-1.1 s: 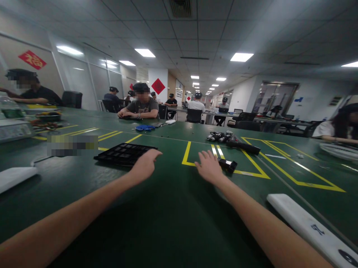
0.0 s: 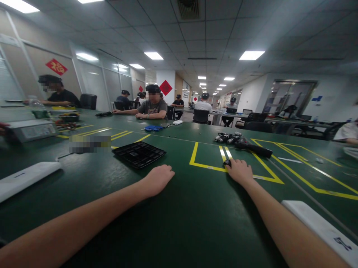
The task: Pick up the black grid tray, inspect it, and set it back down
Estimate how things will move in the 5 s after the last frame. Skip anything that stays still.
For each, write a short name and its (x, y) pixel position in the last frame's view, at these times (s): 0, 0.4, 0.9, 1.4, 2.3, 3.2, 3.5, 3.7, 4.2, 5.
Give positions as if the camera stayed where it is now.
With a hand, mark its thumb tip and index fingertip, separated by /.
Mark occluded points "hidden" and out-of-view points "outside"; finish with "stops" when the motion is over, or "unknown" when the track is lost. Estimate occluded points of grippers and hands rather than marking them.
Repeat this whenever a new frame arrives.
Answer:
black grid tray: (139, 154) (139, 154) (143, 155) (186, 168) (191, 176) stops
left hand: (170, 177)/(175, 178) (145, 147)/(146, 149) (145, 155)/(136, 158) (178, 169)/(175, 167) (169, 161)/(166, 163) (179, 173)/(177, 173) (180, 169)/(173, 175) (179, 172)/(174, 177) (177, 174)/(177, 175) (182, 181)/(179, 171)
right hand: (226, 164)/(230, 163) (226, 165)/(229, 163) (219, 163)/(220, 158) (187, 177)/(183, 170) (187, 183)/(179, 166) (187, 181)/(178, 170) stops

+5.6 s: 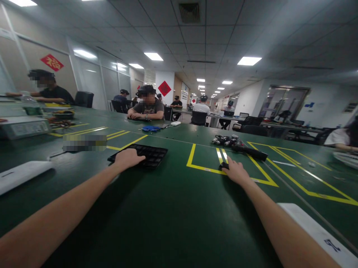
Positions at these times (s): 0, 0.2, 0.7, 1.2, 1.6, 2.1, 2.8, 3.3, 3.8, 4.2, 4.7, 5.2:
black grid tray: (139, 156) (140, 155) (140, 157) (140, 157) (140, 157) (141, 157) (183, 170) (188, 176) stops
small dark screw: hidden hidden hidden (162, 177) hidden hidden hidden hidden (176, 172) (177, 173) (177, 174) hidden
left hand: (146, 155)/(136, 158) (143, 150)/(142, 150) (172, 175)/(179, 172) (187, 199)/(193, 193) (167, 180)/(169, 182) (140, 151)/(135, 152) (177, 170)/(174, 166) (177, 174)/(176, 170) (174, 170)/(172, 172) (176, 173)/(176, 173) (176, 174)/(174, 174) (178, 172)/(173, 175)
right hand: (224, 168)/(227, 157) (221, 165)/(226, 156) (185, 178)/(186, 170) (223, 166)/(226, 165) (223, 166)/(225, 166) (223, 166)/(225, 166) (186, 176)/(183, 169) (185, 182)/(177, 172) stops

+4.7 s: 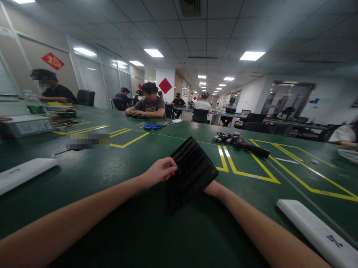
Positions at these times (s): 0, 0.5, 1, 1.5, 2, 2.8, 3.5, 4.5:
black grid tray: (190, 173) (189, 173) (190, 172) (189, 172) (191, 172) (177, 152) (142, 153) (142, 153)
short black plastic post: hidden hidden hidden hidden hidden (202, 158) (235, 164) (235, 164)
left hand: (178, 170)/(175, 171) (179, 168)/(175, 172) (180, 169)/(176, 174) (179, 169)/(177, 173) (174, 169)/(174, 167) (168, 155)/(161, 154) (157, 155)/(163, 149) (172, 173)/(178, 170)
right hand: (188, 179)/(180, 169) (188, 179)/(180, 169) (188, 179)/(181, 168) (188, 179)/(180, 169) (188, 179)/(179, 167) (202, 166)/(198, 154) (208, 162)/(210, 154) (225, 164)/(227, 162)

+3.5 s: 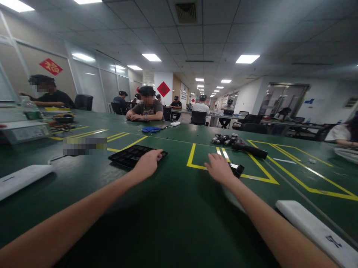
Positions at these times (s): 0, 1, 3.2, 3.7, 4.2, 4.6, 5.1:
black grid tray: (138, 157) (138, 157) (187, 179) stops
left hand: (154, 160)/(161, 153) (169, 177)/(176, 174) (173, 173)/(172, 171) (172, 173)/(170, 173) (176, 176)/(174, 175) (174, 175)/(170, 179) (174, 174)/(169, 181)
right hand: (206, 165)/(207, 157) (223, 167)/(225, 165) (184, 182)/(179, 169) unknown

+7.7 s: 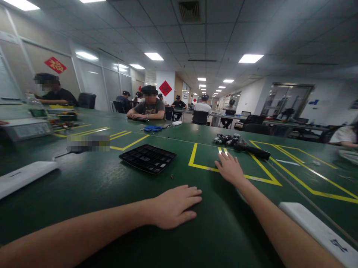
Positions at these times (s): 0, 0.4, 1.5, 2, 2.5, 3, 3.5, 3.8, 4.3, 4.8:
black grid tray: (148, 159) (148, 159) (174, 156) (192, 174) (189, 177) stops
short black plastic post: (226, 167) (223, 165) (197, 164) hidden hidden hidden hidden hidden hidden hidden
left hand: (195, 210)/(204, 196) (173, 185)/(177, 184) (165, 159)/(160, 161) (182, 177)/(178, 170) (163, 163)/(165, 160) (174, 171)/(176, 171) (177, 174)/(176, 174) (178, 168)/(173, 177) (179, 173)/(174, 178) (180, 181)/(177, 173)
right hand: (215, 163)/(216, 156) (220, 166)/(222, 163) (196, 170)/(193, 161) (186, 181)/(180, 166) (186, 186)/(182, 166) (187, 184)/(181, 168) (186, 182)/(179, 170) (187, 184)/(181, 168) stops

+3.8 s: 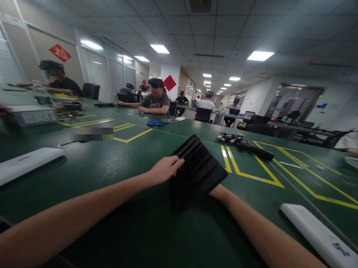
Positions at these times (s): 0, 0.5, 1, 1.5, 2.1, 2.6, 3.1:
black grid tray: (196, 172) (196, 172) (195, 172) (158, 144) (141, 147) stops
short black plastic post: hidden hidden hidden (222, 159) (241, 166) stops
left hand: (183, 162)/(177, 170) (183, 167)/(178, 171) (184, 175)/(181, 167) (157, 146)/(148, 148) (166, 153)/(172, 151) (194, 192)/(200, 180) (171, 170)/(174, 174)
right hand: (192, 179)/(186, 162) (192, 178)/(186, 163) (192, 178)/(187, 162) (220, 164)/(219, 152) (200, 168)/(202, 157) (215, 163)/(216, 154) (224, 165)/(226, 162)

